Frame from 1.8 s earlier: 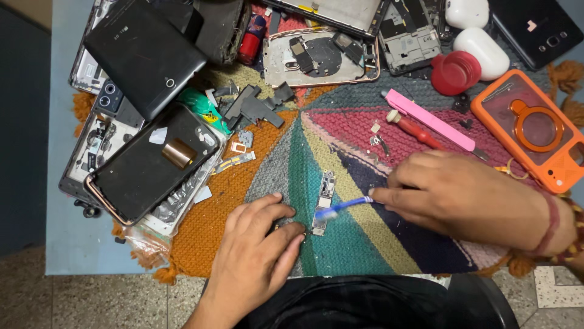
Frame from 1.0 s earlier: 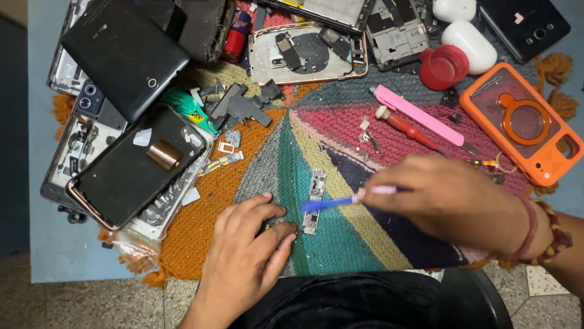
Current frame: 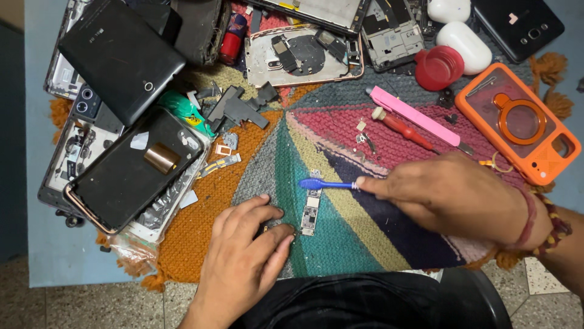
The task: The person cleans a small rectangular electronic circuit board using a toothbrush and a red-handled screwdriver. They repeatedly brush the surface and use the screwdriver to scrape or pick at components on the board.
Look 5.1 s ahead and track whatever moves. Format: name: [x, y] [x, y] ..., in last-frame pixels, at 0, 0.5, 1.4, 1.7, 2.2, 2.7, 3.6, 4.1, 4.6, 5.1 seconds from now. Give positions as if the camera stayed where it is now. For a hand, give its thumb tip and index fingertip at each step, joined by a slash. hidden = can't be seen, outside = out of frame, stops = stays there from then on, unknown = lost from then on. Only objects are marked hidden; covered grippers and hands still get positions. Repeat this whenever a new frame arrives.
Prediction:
blue and pink toothbrush: [363, 186] [360, 210] [362, 191] [362, 192] [357, 220] [361, 196] [359, 193] [362, 186] [359, 202] [357, 212]
right hand: [398, 204]/[363, 192] [393, 213]/[347, 208] [390, 208]/[358, 197] [392, 208]/[360, 198] [390, 225]/[351, 216] [387, 211]/[358, 203] [389, 210]/[351, 196] [393, 208]/[355, 195] [392, 218]/[359, 205] [390, 216]/[351, 207]

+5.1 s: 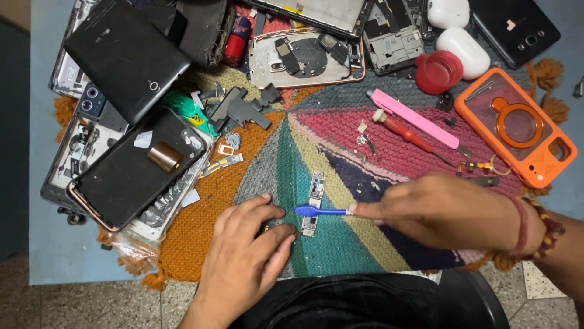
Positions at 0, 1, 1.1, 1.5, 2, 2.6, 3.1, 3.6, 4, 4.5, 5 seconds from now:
blue and pink toothbrush: [358, 212] [363, 198] [359, 228] [363, 202] [359, 220] [360, 216] [360, 219] [365, 207] [363, 206] [360, 225] [362, 220]
right hand: [391, 216]/[352, 207] [388, 220]/[354, 205] [389, 230]/[354, 219] [387, 219]/[355, 203] [387, 224]/[352, 214] [389, 221]/[355, 211] [387, 218]/[355, 212] [391, 216]/[357, 206] [390, 215]/[365, 209] [388, 219]/[354, 216] [389, 224]/[358, 215]

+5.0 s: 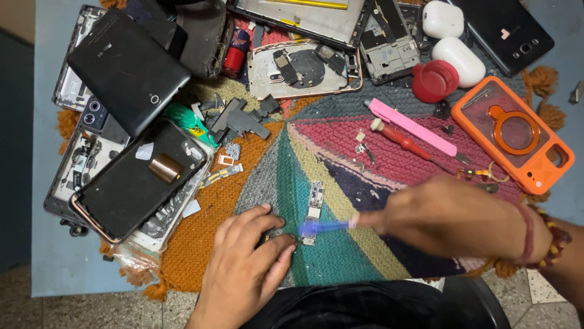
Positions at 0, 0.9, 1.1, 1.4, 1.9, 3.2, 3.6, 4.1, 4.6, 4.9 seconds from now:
blue and pink toothbrush: [360, 224] [359, 228] [362, 208] [360, 209] [360, 210] [409, 105] [399, 106] stops
red-handled screwdriver: [409, 145] [409, 145] [409, 145] [409, 145] [409, 145] [409, 145] [409, 145] [438, 189] [370, 210] [354, 219]
left hand: [291, 253]/[289, 240] [291, 253]/[288, 240] [290, 252]/[288, 240] [291, 252]/[289, 240] [290, 253]/[288, 240] [313, 260]/[304, 234] [304, 255]/[305, 232] stops
right hand: [387, 228]/[356, 219] [387, 230]/[354, 219] [389, 222]/[354, 213] [385, 215]/[353, 212] [386, 216]/[355, 212] [412, 121]/[413, 104] [403, 153]/[404, 128] [409, 194]/[415, 179] [350, 220]/[353, 214] [331, 228]/[339, 221]

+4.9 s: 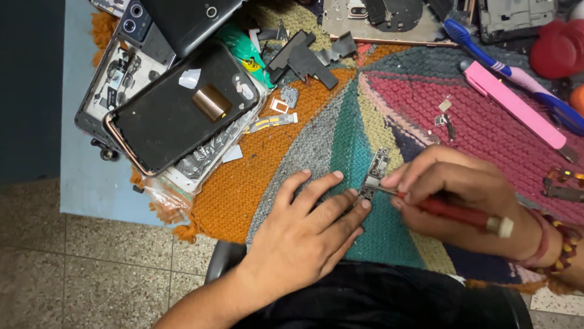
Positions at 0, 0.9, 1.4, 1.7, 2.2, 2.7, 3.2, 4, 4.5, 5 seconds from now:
red-handled screwdriver: [441, 208] [447, 207] [443, 199] [443, 198] [442, 199] [443, 197] [447, 196] [445, 195] [444, 199] [447, 195]
right hand: [397, 209]/[412, 203] [399, 205]/[419, 202] [400, 199]/[419, 198] [400, 198]/[420, 198] [400, 201]/[421, 200] [402, 199]/[422, 199] [401, 196]/[421, 196] [403, 197]/[421, 195] [402, 200]/[422, 200] [402, 196]/[422, 195]

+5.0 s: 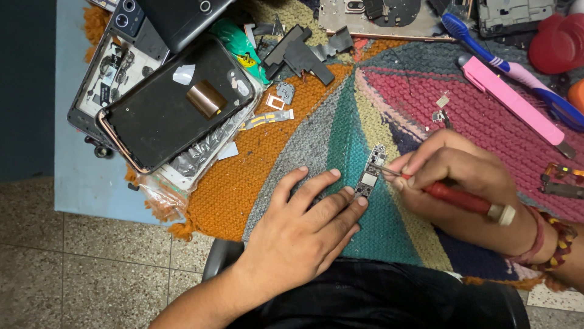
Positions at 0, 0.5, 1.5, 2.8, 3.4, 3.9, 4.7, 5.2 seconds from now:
right hand: [398, 193]/[418, 192] [398, 197]/[417, 196] [396, 193]/[416, 192] [399, 191]/[417, 189] [399, 188]/[414, 186] [399, 188]/[414, 186] [398, 184]/[413, 179] [399, 182]/[414, 180]

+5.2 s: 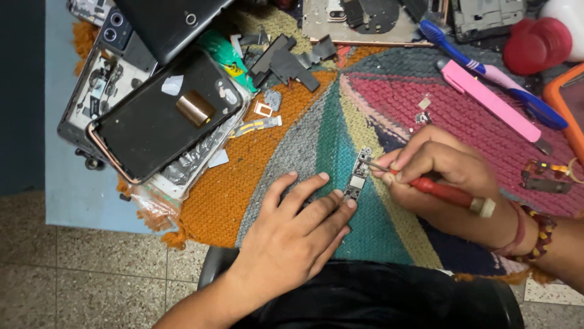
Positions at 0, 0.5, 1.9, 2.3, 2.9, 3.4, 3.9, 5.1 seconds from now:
blue and pink toothbrush: [494, 74] [494, 74] [494, 74] [494, 74] [513, 68] [509, 73] [443, 170] [421, 193]
red-handled screwdriver: [427, 186] [425, 185] [492, 78] [469, 105] stops
right hand: [389, 183]/[402, 181] [385, 181]/[400, 182] [473, 100]/[495, 66] [492, 96]/[499, 82] [512, 77]/[520, 59] [517, 78]/[523, 67] [446, 195]/[426, 163] [433, 208]/[406, 189]

